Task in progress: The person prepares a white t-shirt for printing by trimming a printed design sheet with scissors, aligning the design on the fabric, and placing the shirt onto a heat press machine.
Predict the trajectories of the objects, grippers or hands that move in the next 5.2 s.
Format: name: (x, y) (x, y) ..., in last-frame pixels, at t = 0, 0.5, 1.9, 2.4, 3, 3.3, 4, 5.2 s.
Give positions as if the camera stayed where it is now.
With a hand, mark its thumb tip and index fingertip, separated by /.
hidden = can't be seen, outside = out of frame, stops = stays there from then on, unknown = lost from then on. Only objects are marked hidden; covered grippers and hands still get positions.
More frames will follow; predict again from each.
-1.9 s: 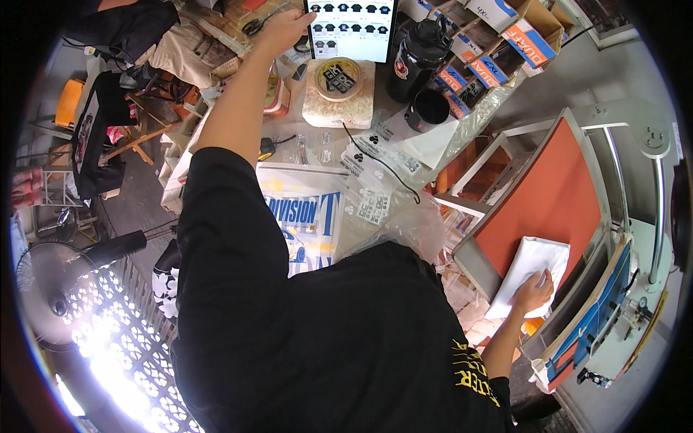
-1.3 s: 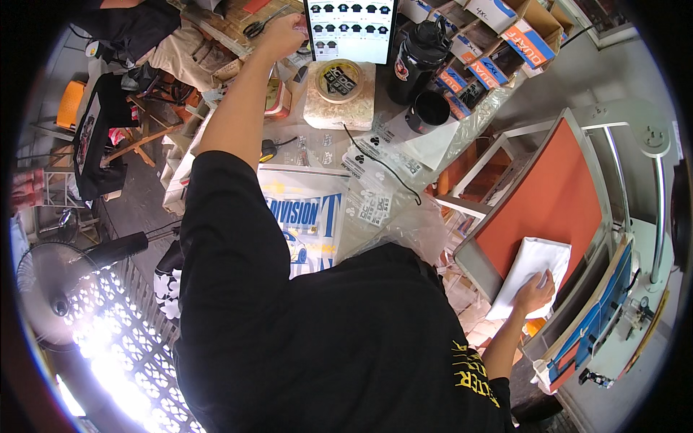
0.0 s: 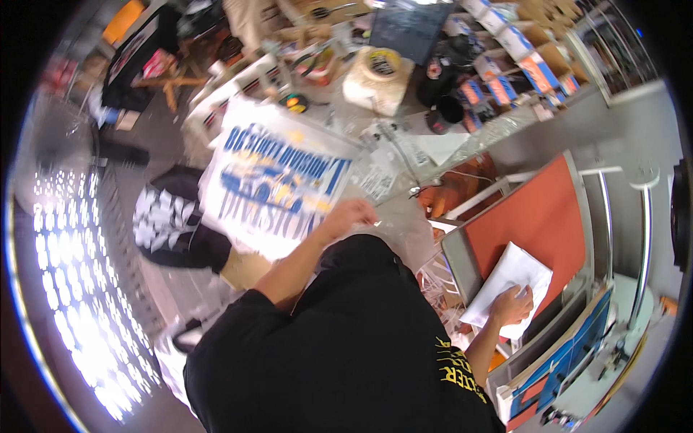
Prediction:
white t-shirt: (509, 286) (508, 273) (510, 297) (476, 429) (441, 390) (446, 347) (459, 298) (500, 256)
left hand: (369, 215)/(372, 220) (364, 282)/(365, 280) (489, 295)/(509, 292) outside (423, 387)/(430, 376) (452, 349)/(458, 339) (476, 255)/(486, 253) (471, 213)/(459, 214)
right hand: (520, 288)/(530, 290) (520, 283)/(535, 287) (493, 318)/(500, 312) outside outside (461, 413)/(473, 413) (474, 358)/(483, 365) (523, 328)/(510, 313)

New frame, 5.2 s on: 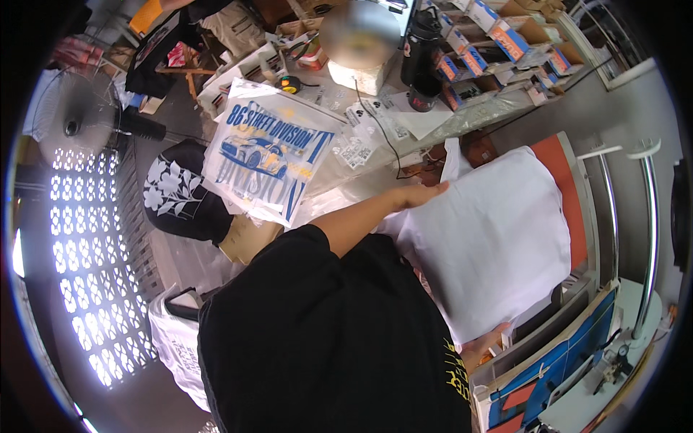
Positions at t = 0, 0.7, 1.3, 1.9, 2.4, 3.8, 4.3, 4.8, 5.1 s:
white t-shirt: (487, 240) (462, 239) (467, 240) (456, 241) (452, 238) (452, 241) (461, 241) (466, 233) (457, 239)
small red square pad: (518, 398) (518, 398) (530, 392) (503, 197) hidden hidden hidden hidden hidden
left hand: (446, 185)/(439, 190) (394, 153)/(395, 160) (390, 134)/(390, 127) (501, 181)/(506, 182) (520, 207)/(516, 210) (515, 205)/(516, 199) (516, 211)/(519, 208) (421, 67)/(426, 63) (352, 21)/(355, 17)
right hand: (509, 321)/(497, 305) (480, 341)/(476, 327) (527, 393)/(535, 400) (529, 235)/(539, 225) (531, 231)/(538, 230) (524, 232)/(528, 231) (494, 228)/(514, 221) (509, 215)/(524, 224) (509, 66)/(526, 76)

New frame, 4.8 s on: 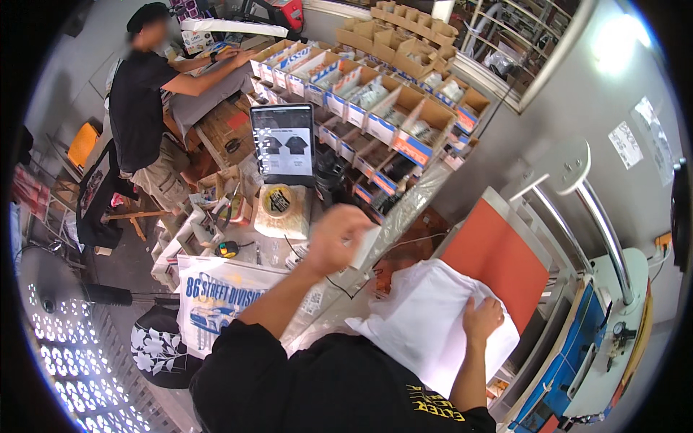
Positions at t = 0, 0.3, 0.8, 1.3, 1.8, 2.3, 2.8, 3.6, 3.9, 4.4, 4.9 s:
white t-shirt: (439, 319) (446, 400) stops
long cardboard divider tray of labels: (355, 92) (355, 92) (361, 79) (480, 170) (484, 283) (459, 309) (460, 320) (456, 321) (455, 323) (454, 325) (455, 329)
left hand: (362, 229)/(366, 226) (287, 188)/(289, 184) (293, 234)/(296, 229) (307, 161)/(339, 138) (384, 267)/(392, 246) (367, 342)/(380, 309) (425, 387)/(429, 370) (408, 361)/(406, 358) (426, 338)/(421, 335) (423, 350)/(442, 342) (410, 352)/(410, 350)
right hand: (472, 301)/(487, 300) (442, 182)/(460, 178) (470, 120)/(468, 124) (557, 325)/(560, 308) (547, 399)/(542, 363) (515, 371)/(513, 351) (509, 367)/(505, 347) (497, 363)/(491, 348) (497, 364)/(491, 349) (497, 367)/(493, 354) (492, 370)/(488, 360)

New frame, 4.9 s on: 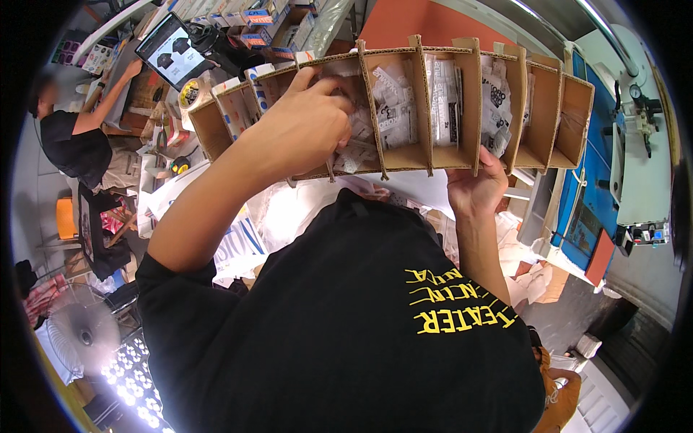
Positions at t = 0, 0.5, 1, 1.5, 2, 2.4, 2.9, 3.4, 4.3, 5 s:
long cardboard divider tray of labels: (403, 108) (404, 113) (407, 107) (400, 106) (398, 100) (403, 93) (396, 88) (390, 92) (397, 102) (417, 100)
left hand: (331, 137)/(334, 139) (325, 131)/(341, 124) (345, 133)/(347, 131) (331, 135)/(342, 128) (323, 99)/(336, 85) (317, 104)/(324, 90) (336, 157)/(334, 139) (320, 158)/(326, 142) (329, 155)/(333, 153) (311, 102)/(311, 93)
right hand: (485, 151)/(472, 138) (481, 152)/(469, 139) (485, 146)/(474, 131) (483, 142)/(471, 125) (480, 140)/(467, 126) (474, 136)/(462, 126) (475, 133)/(463, 121) (457, 131)/(446, 123) (456, 141)/(442, 132) (437, 138)/(437, 127)

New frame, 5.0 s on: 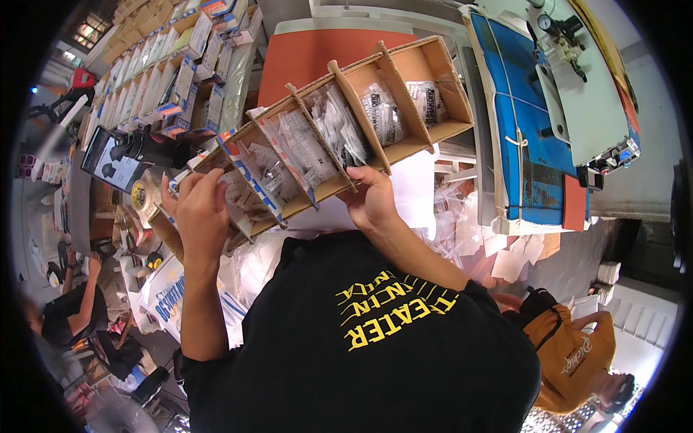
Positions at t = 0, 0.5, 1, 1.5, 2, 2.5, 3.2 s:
long cardboard divider tray of labels: (319, 141) (310, 143) (296, 154) (285, 154) (279, 132) (159, 47) (130, 57)
left hand: (223, 186)/(220, 178) (211, 175)/(210, 162) (211, 165)/(202, 152) (128, 224)/(125, 219) (149, 246)/(150, 248) (233, 235)/(210, 228) (241, 232)/(225, 224)
right hand: (349, 169)/(348, 157) (356, 166)/(348, 162) (367, 159)/(354, 156) (377, 153)/(363, 147) (382, 135)/(367, 127) (235, 16)/(227, 20) (146, 34)/(151, 39)

